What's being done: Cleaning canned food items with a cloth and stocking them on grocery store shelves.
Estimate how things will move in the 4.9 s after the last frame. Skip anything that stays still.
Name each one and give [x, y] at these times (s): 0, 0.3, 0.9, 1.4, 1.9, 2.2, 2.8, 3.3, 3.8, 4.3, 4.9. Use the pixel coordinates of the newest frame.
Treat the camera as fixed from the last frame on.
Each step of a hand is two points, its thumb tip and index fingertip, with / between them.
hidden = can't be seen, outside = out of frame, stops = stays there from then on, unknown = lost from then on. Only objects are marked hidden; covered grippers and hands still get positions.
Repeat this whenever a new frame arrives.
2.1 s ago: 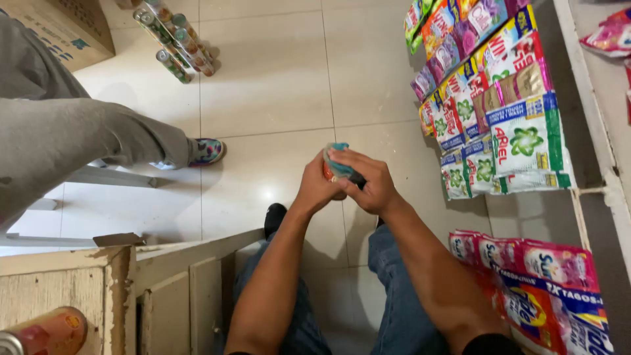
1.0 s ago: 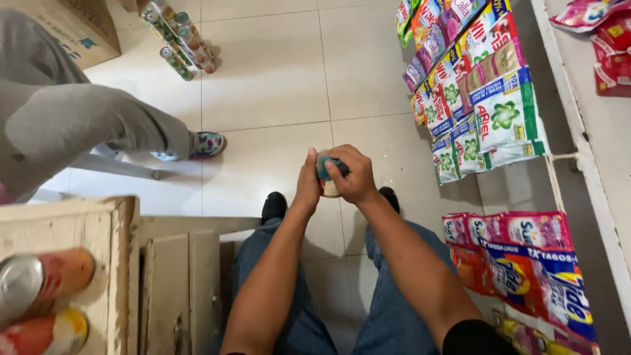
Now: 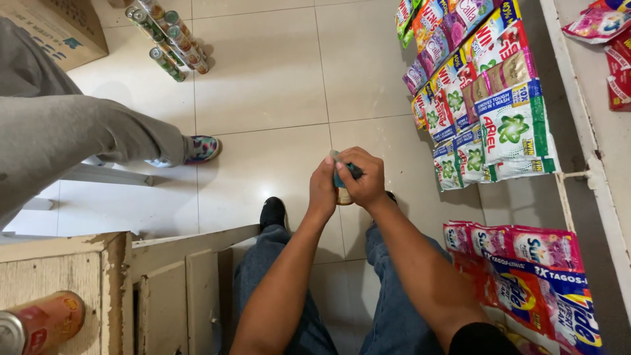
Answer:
red Holiday corned beef can: [343, 193] [331, 185] [310, 169] [313, 153] [320, 151] [325, 152] [324, 168] [326, 160] [324, 164] stops
teal and grey cloth: [344, 172] [327, 163] [318, 160] [327, 163] [336, 167] [337, 168] [344, 160] [335, 173] [341, 165] stops
left hand: [326, 157]/[343, 163] [304, 149]/[328, 150] [292, 148]/[318, 146] [310, 150]/[316, 146] [322, 153]/[317, 146] [321, 152]/[325, 142] [309, 148]/[331, 149] [315, 149]/[332, 146] [310, 150]/[326, 150] [307, 150]/[325, 150] [303, 149]/[327, 146]
right hand: [339, 163]/[339, 163] [335, 161]/[328, 147] [331, 183]/[320, 173] [321, 172]/[334, 135] [329, 163]/[329, 144] [333, 161]/[334, 138] [349, 150]/[329, 142] [332, 163]/[335, 142] [342, 153]/[333, 144] [341, 155]/[332, 146] [329, 172]/[332, 140]

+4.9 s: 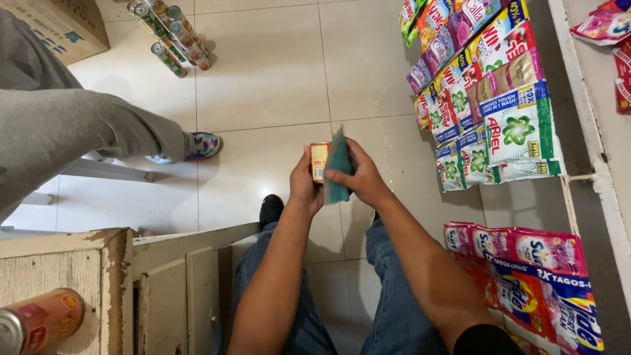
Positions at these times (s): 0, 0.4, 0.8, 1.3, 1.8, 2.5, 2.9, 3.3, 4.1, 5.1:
red Holiday corned beef can: [320, 162] [323, 157] [321, 156] [332, 153] [355, 151] hidden hidden hidden hidden hidden
teal and grey cloth: [338, 166] [339, 160] [343, 159] [353, 155] [401, 167] hidden hidden hidden hidden hidden
left hand: [303, 147]/[327, 145] [304, 148]/[328, 144] [300, 147]/[327, 139] [302, 147]/[330, 139] [332, 144]/[337, 126] unknown
right hand: [330, 171]/[333, 139] [321, 185]/[342, 135] [335, 174]/[340, 132] [334, 176]/[336, 154] [394, 166]/[403, 144] unknown

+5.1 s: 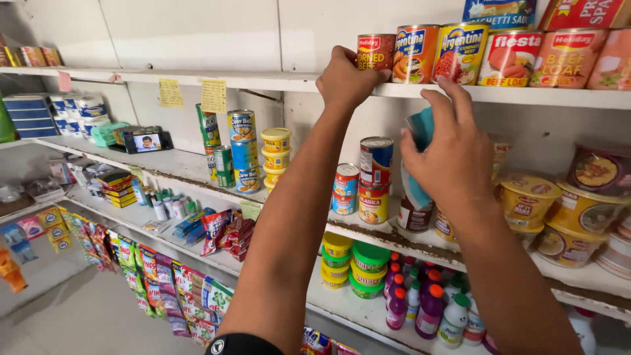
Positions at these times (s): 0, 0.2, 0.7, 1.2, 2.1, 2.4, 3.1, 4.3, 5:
teal and grey cloth: [418, 148] [419, 152] [331, 282] outside outside outside outside outside outside
left hand: [388, 73]/[352, 57] [380, 76]/[345, 60] [324, 290]/[320, 271] outside outside unknown
right hand: [406, 132]/[427, 94] [406, 136]/[427, 97] [316, 257]/[318, 249] outside outside outside outside outside outside

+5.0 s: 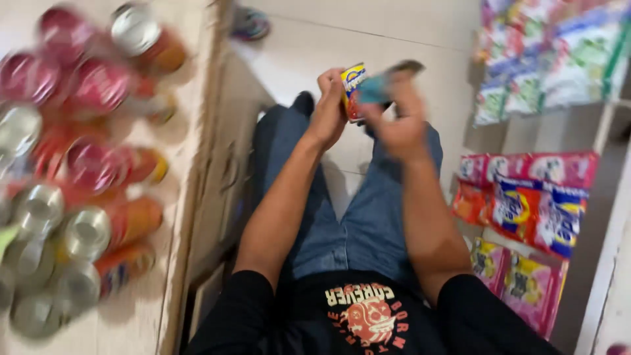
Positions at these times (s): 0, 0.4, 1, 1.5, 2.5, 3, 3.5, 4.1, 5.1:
teal and grey cloth: [381, 87] [405, 114] [409, 116] [409, 116] [399, 99] [395, 97] [395, 96] [394, 94] [391, 112]
yellow Argentina pull-tab can: [353, 91] [373, 128] [389, 104] hidden hidden hidden hidden hidden [378, 94]
left hand: [329, 76]/[344, 71] [375, 107]/[386, 96] [382, 103]/[399, 87] [384, 121]/[401, 93] [369, 102]/[383, 85] [367, 103]/[378, 85] [370, 100]/[381, 83] [366, 102]/[372, 83] [366, 102]/[379, 83]
right hand: [368, 108]/[381, 85] [373, 145]/[391, 111] [380, 159]/[388, 137] [393, 145]/[403, 130] [378, 147]/[396, 109] stops

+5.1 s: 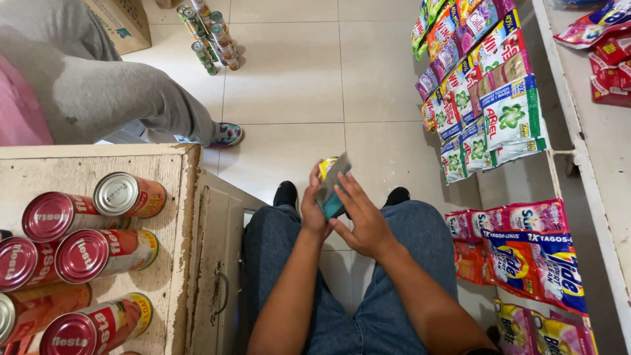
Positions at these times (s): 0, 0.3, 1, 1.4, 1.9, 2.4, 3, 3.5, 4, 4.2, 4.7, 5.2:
teal and grey cloth: [334, 187] [347, 181] [352, 186] [354, 185] [353, 186] [352, 188] [354, 179] [355, 181] [357, 182] [350, 178] [346, 182] [342, 186]
left hand: [315, 182]/[325, 160] [333, 187]/[338, 165] [336, 184]/[346, 164] [341, 184]/[349, 164] [341, 187]/[347, 166] [339, 184]/[350, 170] [334, 180]/[345, 165] [338, 184]/[348, 168] [343, 186]/[353, 170] [328, 180]/[338, 166] [325, 179]/[347, 170] [323, 177]/[347, 173]
right hand: [331, 220]/[337, 185] [339, 212]/[345, 179] [346, 208]/[357, 172] [346, 209]/[353, 174] [342, 210]/[346, 178] [343, 212]/[343, 183] [342, 211]/[344, 179] [342, 212]/[345, 178] [342, 211]/[349, 178] [334, 219]/[341, 182] [334, 222]/[337, 188] [332, 226]/[338, 187]

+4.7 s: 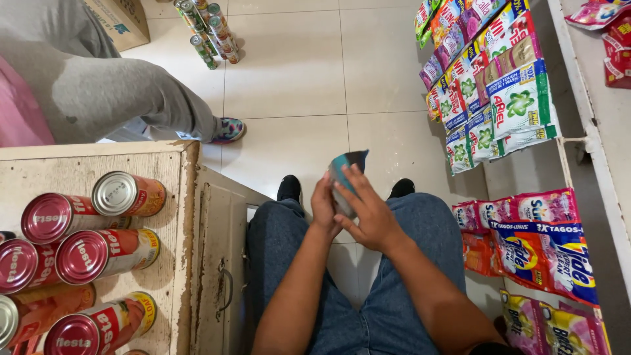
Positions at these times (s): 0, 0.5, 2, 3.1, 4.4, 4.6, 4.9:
right hand: [335, 216]/[337, 182] [333, 221]/[337, 181] [337, 214]/[342, 175] [341, 211]/[347, 174] [341, 215]/[340, 187] [348, 204]/[351, 172] [339, 217]/[339, 184]

